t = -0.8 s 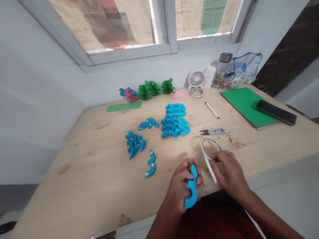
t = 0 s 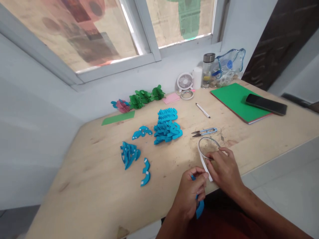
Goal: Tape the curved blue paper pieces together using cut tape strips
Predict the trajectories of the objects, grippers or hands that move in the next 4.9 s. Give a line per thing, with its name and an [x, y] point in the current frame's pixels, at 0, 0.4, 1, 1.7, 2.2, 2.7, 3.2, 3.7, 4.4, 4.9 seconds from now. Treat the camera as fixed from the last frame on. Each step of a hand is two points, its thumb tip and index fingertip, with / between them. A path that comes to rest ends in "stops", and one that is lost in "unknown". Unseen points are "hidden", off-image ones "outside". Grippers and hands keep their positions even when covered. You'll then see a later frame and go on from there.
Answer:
curved blue paper piece: [199, 202] [182, 202] hidden hidden [179, 177] [177, 176] [177, 176] [176, 190] [179, 204] [182, 204]
thin roll of white tape: [209, 148] [207, 151] [209, 153] [215, 151] [213, 151] [213, 155] stops
blue-handled thread snips: [205, 132] [205, 132] [205, 132] [205, 132] [205, 132] [203, 132] [205, 130] [217, 187] [204, 186] [202, 185]
left hand: [210, 174]/[204, 174] [196, 180]/[191, 175] [178, 171]/[182, 171] [190, 169]/[192, 172] [187, 171]/[192, 170] [187, 171]/[189, 173] [190, 173]/[191, 175] [190, 173]/[189, 176] [194, 174]/[190, 179] [195, 173]/[190, 181]
right hand: [208, 159]/[207, 160] [206, 162]/[204, 163] [209, 164]/[207, 165] [215, 161]/[214, 162] [211, 163]/[210, 163] [206, 133]/[204, 130] [207, 133]/[207, 132] [217, 184]/[214, 188] [205, 181]/[203, 193] [203, 181]/[201, 191]

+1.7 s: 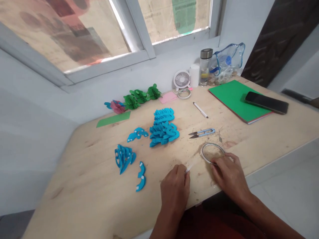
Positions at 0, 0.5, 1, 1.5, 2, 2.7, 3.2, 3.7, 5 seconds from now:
curved blue paper piece: hidden [175, 183] [173, 182] [172, 182] [171, 198] [174, 214] [177, 214] [183, 216] [173, 221]
thin roll of white tape: [213, 153] [210, 154] [210, 160] stops
blue-handled thread snips: [202, 133] [202, 133] [200, 134] [203, 132] [215, 194] [201, 193] [199, 192] [200, 191] [196, 191]
left hand: [186, 174]/[189, 177] [183, 176]/[188, 175] [184, 176]/[186, 178] [187, 179]/[187, 180] [187, 179]/[185, 182] [190, 181]/[186, 186] [191, 180]/[186, 187] [190, 179]/[186, 183] [182, 188]/[180, 188]
right hand: [213, 164]/[212, 166] [209, 168]/[207, 167] [204, 135]/[201, 131] [205, 134]/[205, 133] [214, 192]/[212, 196] [201, 189]/[200, 200] [200, 189]/[198, 199] [200, 187]/[198, 195] [196, 187]/[197, 199]

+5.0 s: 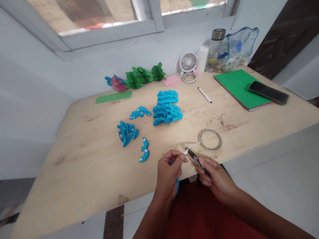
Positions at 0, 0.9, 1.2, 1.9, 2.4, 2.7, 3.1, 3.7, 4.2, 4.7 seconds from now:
curved blue paper piece: [177, 181] [180, 183] [184, 183] [190, 185] [187, 187] [183, 186] [174, 187] [175, 192] [176, 196] [175, 193]
blue-handled thread snips: [197, 161] [193, 163] [194, 163] [198, 164] [198, 169] [196, 174] [203, 172] [197, 169] [195, 170] [195, 171]
left hand: [186, 156]/[183, 157] [183, 155]/[181, 157] [185, 155]/[183, 158] [189, 157]/[187, 160] [186, 155]/[185, 156] [181, 154]/[185, 157] [182, 158]/[182, 163] [182, 162]/[180, 165] [182, 163]/[185, 168] [183, 165]/[187, 168]
right hand: [198, 157]/[198, 167] [194, 160]/[195, 172] [195, 161]/[195, 173] [199, 162]/[200, 172] [202, 169]/[204, 184] [199, 174]/[200, 186] [207, 172]/[210, 187] [200, 168]/[207, 185] [198, 170]/[206, 186] [196, 170]/[200, 184]

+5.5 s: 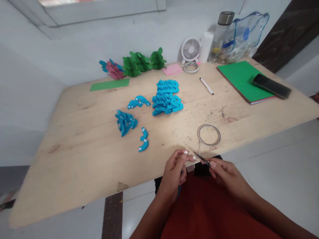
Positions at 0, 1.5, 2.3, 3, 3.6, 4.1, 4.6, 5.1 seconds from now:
curved blue paper piece: [179, 187] [192, 199] [192, 198] [192, 202] [191, 202] [186, 194] [179, 168] [178, 156]
blue-handled thread snips: [203, 160] [217, 158] [218, 158] [216, 165] [215, 166] [228, 138] [216, 121] [227, 110]
left hand: [186, 154]/[187, 154] [201, 174]/[208, 174] [202, 173]/[209, 168] [206, 179]/[209, 172] [205, 178]/[210, 173] [197, 170]/[201, 168] [183, 145]/[185, 144] [183, 133]/[180, 130]
right hand: [209, 161]/[214, 176] [220, 160]/[230, 171] [222, 161]/[227, 171] [217, 166]/[223, 177] [218, 168]/[215, 175] [229, 140]/[223, 140] [217, 123]/[216, 118] [224, 112]/[221, 109]

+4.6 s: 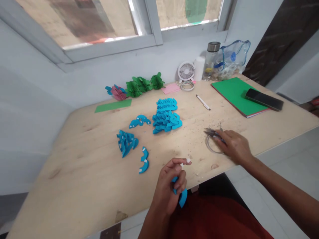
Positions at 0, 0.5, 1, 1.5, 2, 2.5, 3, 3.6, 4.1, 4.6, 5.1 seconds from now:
curved blue paper piece: [180, 193] [178, 180] [163, 175] [170, 168] [187, 177] [172, 173] [170, 156] [181, 140] [179, 143] [174, 148] [177, 150]
blue-handled thread snips: [215, 135] [225, 125] stops
left hand: [183, 167]/[185, 165] [182, 154]/[179, 151] [175, 161]/[174, 159] [182, 157]/[183, 154] [188, 149]/[186, 152] [158, 142]/[171, 139] [157, 146]/[154, 137] [177, 138]/[165, 131] [178, 139]/[163, 132] [173, 142]/[159, 133] [175, 143]/[161, 133]
right hand: [216, 139]/[215, 134] [221, 128]/[218, 125] [184, 155]/[179, 157] [187, 155]/[184, 159] [201, 145]/[200, 148] [179, 166]/[172, 152] [173, 145]/[175, 130] [183, 130]/[187, 123] [181, 133]/[185, 125] [179, 136]/[177, 135] [180, 140]/[174, 138]

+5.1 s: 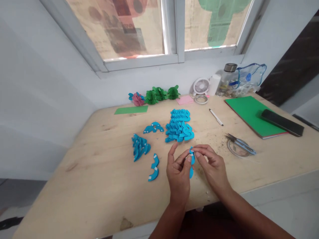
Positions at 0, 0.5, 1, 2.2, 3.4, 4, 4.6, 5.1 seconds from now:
curved blue paper piece: [192, 163] [194, 164] [195, 164] [195, 168] [196, 169] [193, 174] [187, 170] [191, 172]
left hand: [191, 155]/[177, 144] [193, 155]/[180, 145] [195, 157]/[178, 144] [197, 161]/[180, 144] [197, 161]/[178, 144] [192, 157]/[176, 144] [183, 157]/[166, 147] [187, 159]/[171, 147]
right hand: [196, 154]/[190, 150] [200, 158]/[193, 147] [199, 153]/[193, 149] [199, 156]/[194, 153] [201, 158]/[194, 154] [200, 163]/[191, 157] [195, 170]/[185, 155] [194, 163]/[189, 159]

